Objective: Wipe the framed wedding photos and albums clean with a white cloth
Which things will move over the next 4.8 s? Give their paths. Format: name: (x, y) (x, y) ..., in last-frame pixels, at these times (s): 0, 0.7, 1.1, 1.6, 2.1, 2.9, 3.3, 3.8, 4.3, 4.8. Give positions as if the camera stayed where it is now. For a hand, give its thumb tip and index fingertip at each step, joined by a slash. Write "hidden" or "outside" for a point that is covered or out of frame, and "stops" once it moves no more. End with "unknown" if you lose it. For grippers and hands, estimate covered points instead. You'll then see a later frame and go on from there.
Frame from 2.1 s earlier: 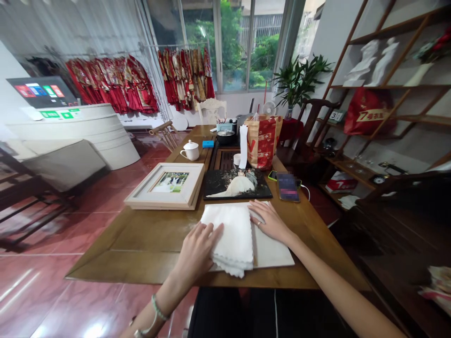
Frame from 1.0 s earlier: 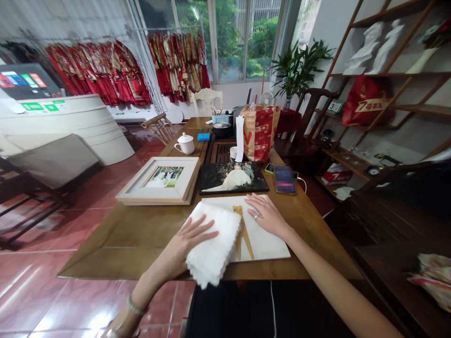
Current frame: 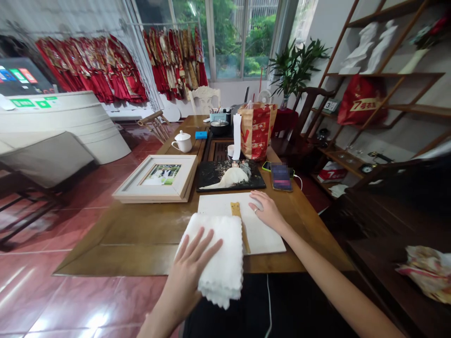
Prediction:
folded white cloth: (215, 253) (213, 238) (214, 208) (217, 242) (216, 203) (223, 202) (235, 256) (235, 205) (228, 240) (241, 216)
left hand: (191, 278)/(222, 238) (198, 256)/(221, 228) (207, 223)/(220, 201) (196, 263)/(221, 229) (209, 219)/(221, 196) (218, 217)/(227, 195) (221, 280)/(241, 237) (231, 219)/(239, 198) (212, 270)/(228, 229) (238, 238)/(246, 210)

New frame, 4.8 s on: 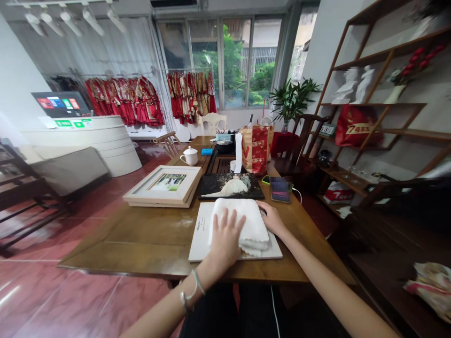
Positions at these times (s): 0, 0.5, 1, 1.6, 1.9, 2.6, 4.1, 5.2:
folded white cloth: (239, 223) (243, 223) (250, 236) (245, 220) (265, 265) (232, 210) (230, 260) (216, 247)
left hand: (235, 245)/(245, 218) (246, 242)/(247, 216) (251, 254)/(256, 229) (251, 237)/(256, 213) (279, 292)/(280, 253) (231, 224)/(241, 207) (221, 293)/(245, 247) (204, 279)/(229, 239)
right hand: (258, 212)/(249, 206) (260, 209)/(251, 206) (261, 209)/(252, 205) (261, 209)/(252, 205) (260, 208)/(252, 206) (257, 210)/(250, 205) (255, 216)/(250, 206) (253, 220)/(250, 212)

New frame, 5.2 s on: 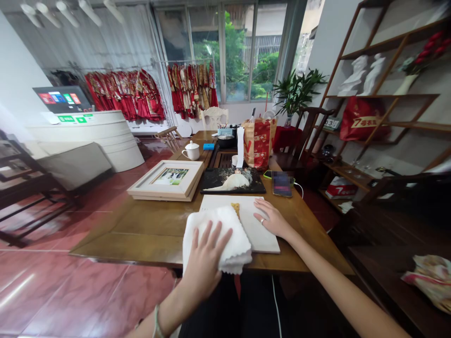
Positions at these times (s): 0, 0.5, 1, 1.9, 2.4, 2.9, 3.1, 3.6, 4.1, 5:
folded white cloth: (218, 238) (218, 216) (219, 202) (217, 201) (215, 257) (228, 203) (241, 224) (228, 208) (254, 253) (240, 208)
left hand: (206, 268)/(230, 231) (210, 235)/(229, 212) (217, 217)/(228, 197) (213, 213)/(227, 197) (196, 274)/(228, 247) (231, 214)/(234, 196) (236, 247)/(248, 218) (227, 223)/(236, 203) (259, 279)/(265, 241) (249, 223)/(249, 202)
right hand: (253, 213)/(251, 205) (254, 212)/(251, 203) (254, 209)/(252, 201) (255, 210)/(252, 201) (255, 210)/(252, 201) (256, 211)/(251, 201) (258, 212)/(251, 201) (258, 207)/(252, 202) (263, 206)/(253, 202) (261, 212)/(253, 203)

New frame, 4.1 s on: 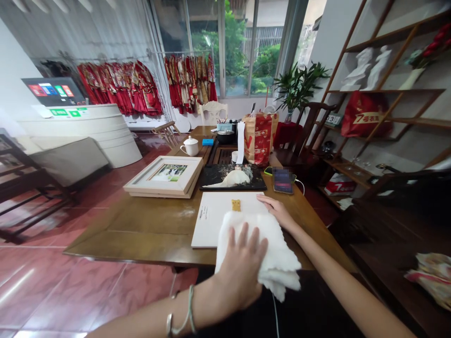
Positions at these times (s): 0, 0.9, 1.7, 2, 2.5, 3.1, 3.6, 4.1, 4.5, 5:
folded white cloth: (255, 252) (240, 205) (238, 207) (239, 205) (234, 231) (219, 202) (218, 221) (213, 230) (219, 228) (234, 217)
left hand: (260, 278)/(266, 239) (250, 221)/(249, 200) (242, 226)/(250, 207) (242, 222)/(251, 203) (226, 250)/(248, 225) (220, 215)/(229, 198) (208, 243)/(230, 216) (202, 255)/(227, 225) (211, 248)/(231, 220) (230, 237)/(244, 211)

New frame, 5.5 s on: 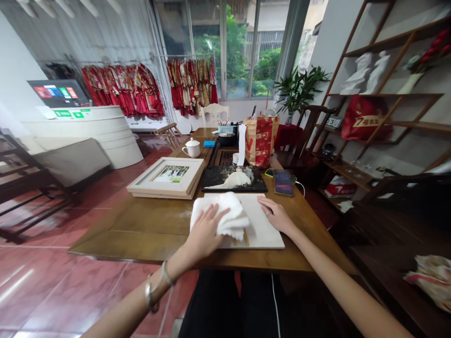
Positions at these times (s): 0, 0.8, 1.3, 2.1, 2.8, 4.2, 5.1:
folded white cloth: (220, 215) (241, 266) (222, 204) (224, 203) (232, 222) (245, 218) (240, 208)
left hand: (216, 236)/(229, 211) (223, 294)/(254, 255) (222, 219)/(232, 200) (223, 216)/(232, 200) (225, 244)/(240, 218) (263, 240)/(264, 218) (255, 226)/(260, 207)

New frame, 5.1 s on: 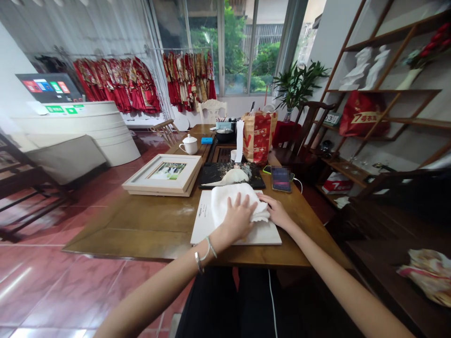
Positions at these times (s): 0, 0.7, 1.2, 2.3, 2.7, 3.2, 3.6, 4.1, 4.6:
folded white cloth: (237, 205) (231, 202) (245, 238) (210, 223) (218, 215) (219, 226) (218, 219) (244, 214) (229, 210)
left hand: (252, 223)/(258, 204) (238, 214)/(248, 201) (260, 263)/(268, 238) (207, 248)/(229, 222) (219, 236)/(234, 213) (224, 242)/(238, 218) (222, 238)/(233, 217) (253, 236)/(262, 215) (237, 227)/(247, 208)

